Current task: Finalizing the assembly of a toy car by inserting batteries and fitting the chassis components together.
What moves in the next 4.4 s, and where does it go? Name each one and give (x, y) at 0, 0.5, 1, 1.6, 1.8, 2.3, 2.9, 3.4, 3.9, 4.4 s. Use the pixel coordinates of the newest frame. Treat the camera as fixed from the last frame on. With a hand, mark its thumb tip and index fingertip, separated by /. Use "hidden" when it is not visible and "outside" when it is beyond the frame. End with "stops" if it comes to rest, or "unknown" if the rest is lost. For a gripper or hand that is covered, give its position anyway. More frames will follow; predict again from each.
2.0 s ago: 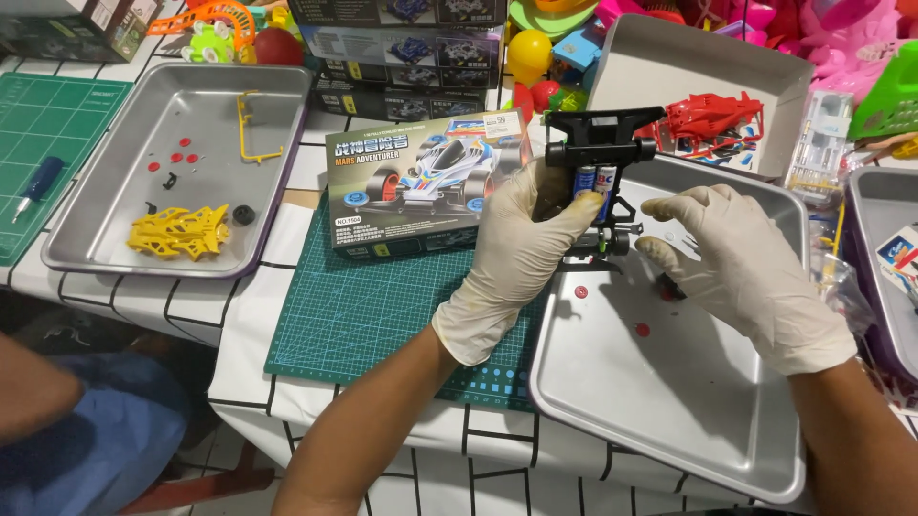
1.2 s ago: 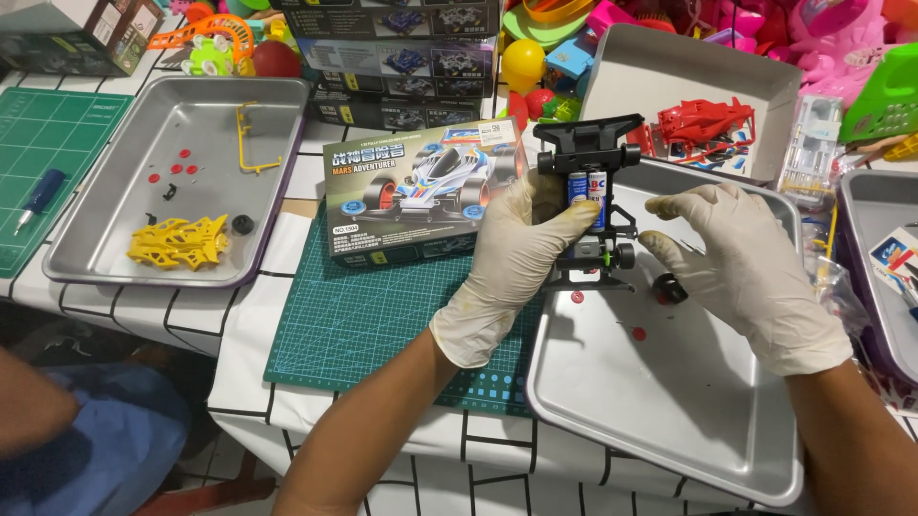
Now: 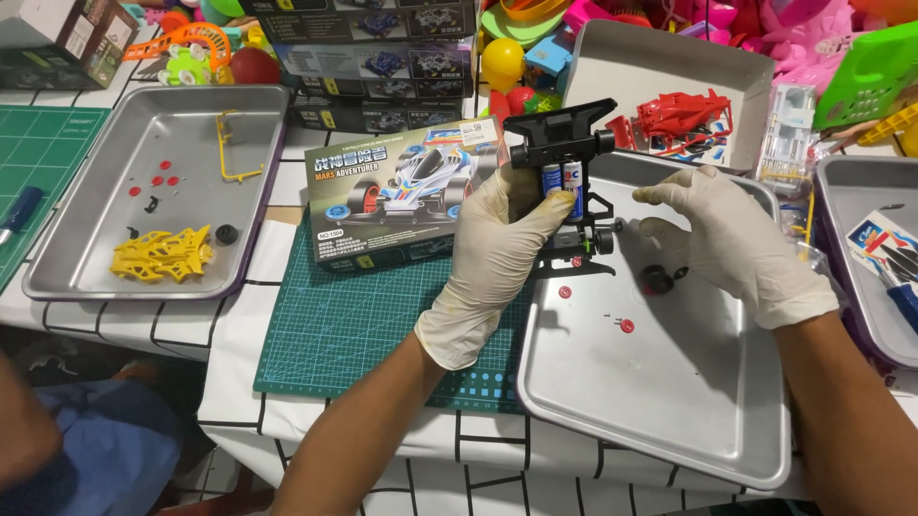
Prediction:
right hand: (639, 231)/(636, 197) (634, 234)/(619, 213) (637, 236)/(622, 210) stops

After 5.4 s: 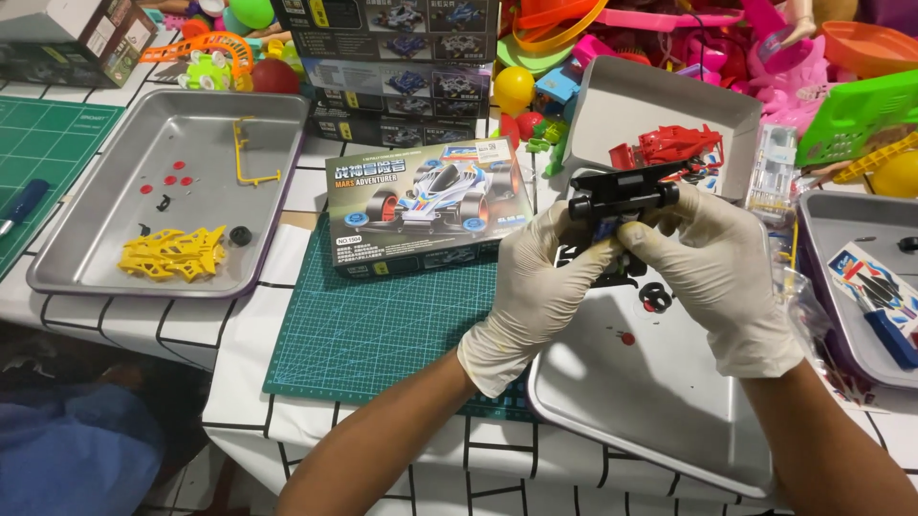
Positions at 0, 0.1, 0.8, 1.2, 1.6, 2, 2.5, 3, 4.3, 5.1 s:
left hand: (620, 240)/(616, 207) (621, 241)/(618, 208) (630, 244)/(624, 210) (634, 246)/(631, 212) (635, 247)/(628, 213) (632, 249)/(629, 216) (632, 254)/(627, 215) (623, 237)/(613, 194) stops
right hand: (624, 227)/(626, 200) (626, 228)/(630, 200) (631, 229)/(633, 202) (629, 230)/(632, 197) (632, 236)/(634, 199) (630, 237)/(632, 208) (631, 236)/(631, 207) (634, 240)/(632, 225) (634, 238)/(638, 236) (632, 238)/(631, 228)

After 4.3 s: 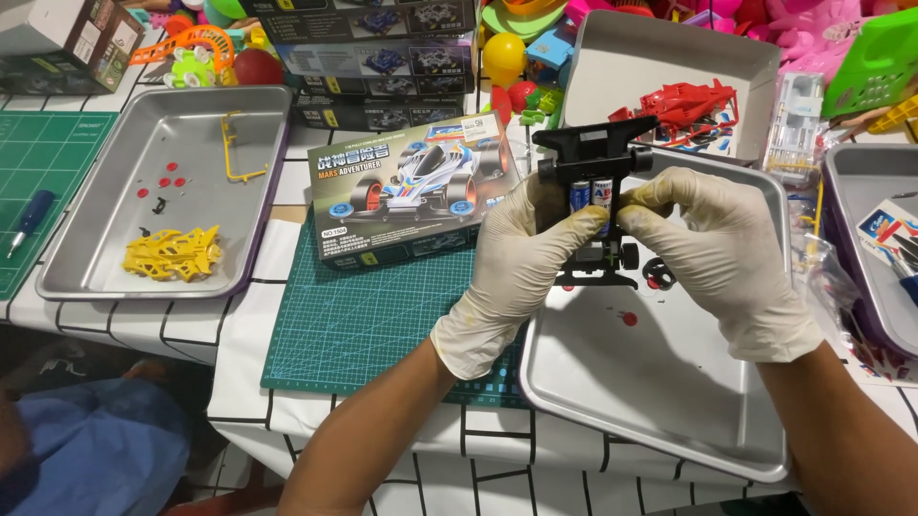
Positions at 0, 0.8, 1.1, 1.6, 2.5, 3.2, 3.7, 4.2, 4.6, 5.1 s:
black toy car chassis with batteries: (592, 199) (590, 200) (593, 203) (595, 203) (599, 208) (609, 213) stops
left hand: (604, 206)/(601, 167) (606, 207)/(598, 167) (608, 212)/(601, 175) (608, 214)/(605, 178) (613, 220)/(607, 176) (624, 229)/(615, 178) (625, 226)/(616, 174) (625, 225)/(613, 177) stops
right hand: (625, 212)/(629, 211) (624, 213)/(622, 202) (621, 220)/(626, 207) (621, 219)/(627, 211) (620, 224)/(618, 204) (631, 209)/(627, 187) stops

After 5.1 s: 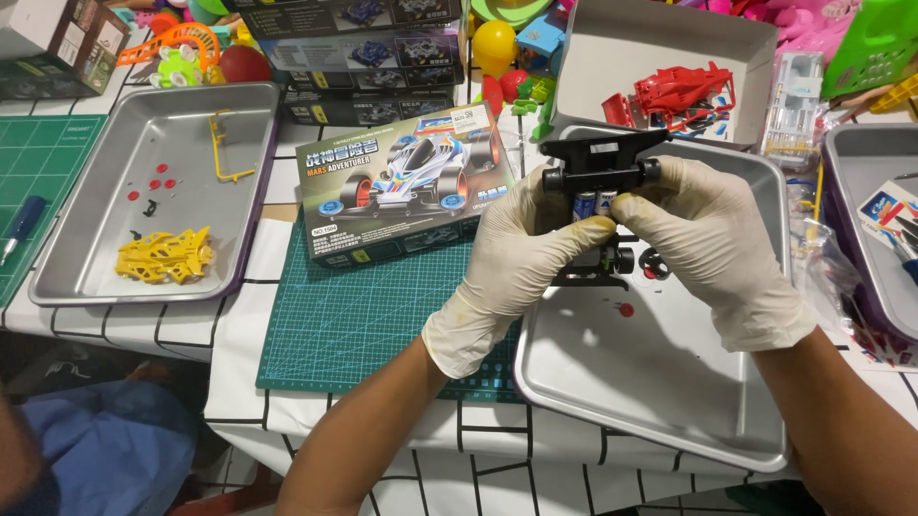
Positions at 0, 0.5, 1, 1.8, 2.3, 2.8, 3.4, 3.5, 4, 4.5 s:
black toy car chassis with batteries: (595, 205) (591, 202) (534, 167) (555, 174) (544, 171) (510, 168) (622, 292) (652, 316) (713, 355) (719, 350)
left hand: (612, 221)/(604, 172) (604, 214)/(595, 173) (551, 177)/(531, 128) (572, 183)/(554, 137) (563, 176)/(547, 134) (539, 193)/(502, 139) (597, 286)/(551, 248) (608, 327)/(569, 262) (625, 313)/(651, 302) (657, 322)/(672, 331)
right hand: (616, 203)/(612, 177) (629, 191)/(621, 175) (624, 214)/(612, 178) (617, 216)/(609, 194) (619, 212)/(610, 190) (618, 213)/(611, 191) (650, 208)/(619, 202) (642, 222)/(628, 228) (613, 214)/(603, 190) (612, 213)/(603, 190)

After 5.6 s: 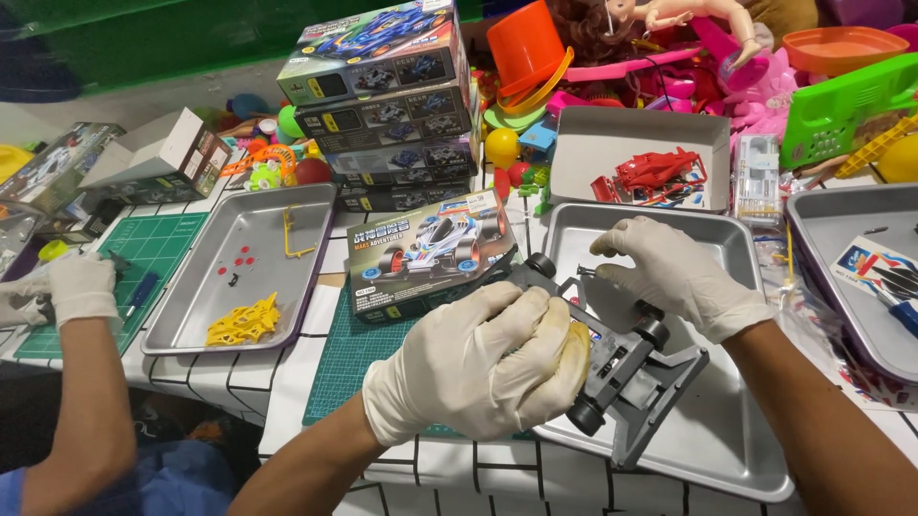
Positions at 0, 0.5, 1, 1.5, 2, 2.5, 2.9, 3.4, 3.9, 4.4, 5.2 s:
black toy car chassis with batteries: (595, 351) (598, 364) (605, 363) (614, 367) (610, 377) (503, 231) (519, 271) (519, 298) (521, 298) (532, 286) (547, 252)
left hand: (572, 359)/(578, 344) (582, 370)/(583, 359) (583, 369)/(589, 358) (593, 374)/(595, 364) (589, 373)/(592, 358) (520, 241)/(503, 203) (545, 268)/(523, 242) (525, 293)/(521, 282) (527, 292)/(519, 278) (539, 277)/(534, 253) (557, 247)/(542, 217)
right hand: (603, 271)/(595, 254) (597, 274)/(595, 252) (597, 273)/(595, 251) (600, 272)/(595, 249) (598, 274)/(594, 249) (598, 274)/(594, 251) (594, 290)/(601, 265) (600, 289)/(595, 256) (595, 273)/(596, 256) (596, 257)/(594, 253) (601, 248)/(590, 240)

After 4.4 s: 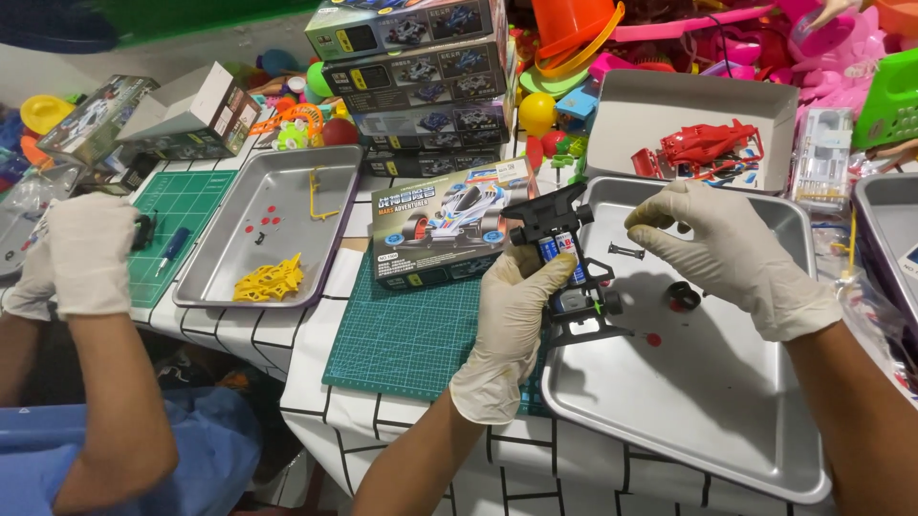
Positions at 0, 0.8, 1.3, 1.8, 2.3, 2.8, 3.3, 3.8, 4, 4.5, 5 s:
black toy car chassis with batteries: (564, 262) (582, 228) (574, 228) (583, 239) (593, 246) (599, 247) stops
left hand: (572, 253)/(568, 227) (595, 223)/(581, 189) (585, 226)/(569, 194) (593, 235)/(585, 211) (601, 241)/(595, 226) (603, 236)/(602, 226) (583, 236)/(598, 228) stops
right hand: (634, 236)/(633, 232) (642, 226)/(630, 217) (637, 232)/(623, 223) (622, 247)/(623, 222) (610, 265)/(602, 220) (611, 263)/(607, 215) (612, 260)/(593, 225) (607, 261)/(595, 224) (604, 264)/(595, 222) (605, 260)/(595, 222) (602, 260)/(599, 205)

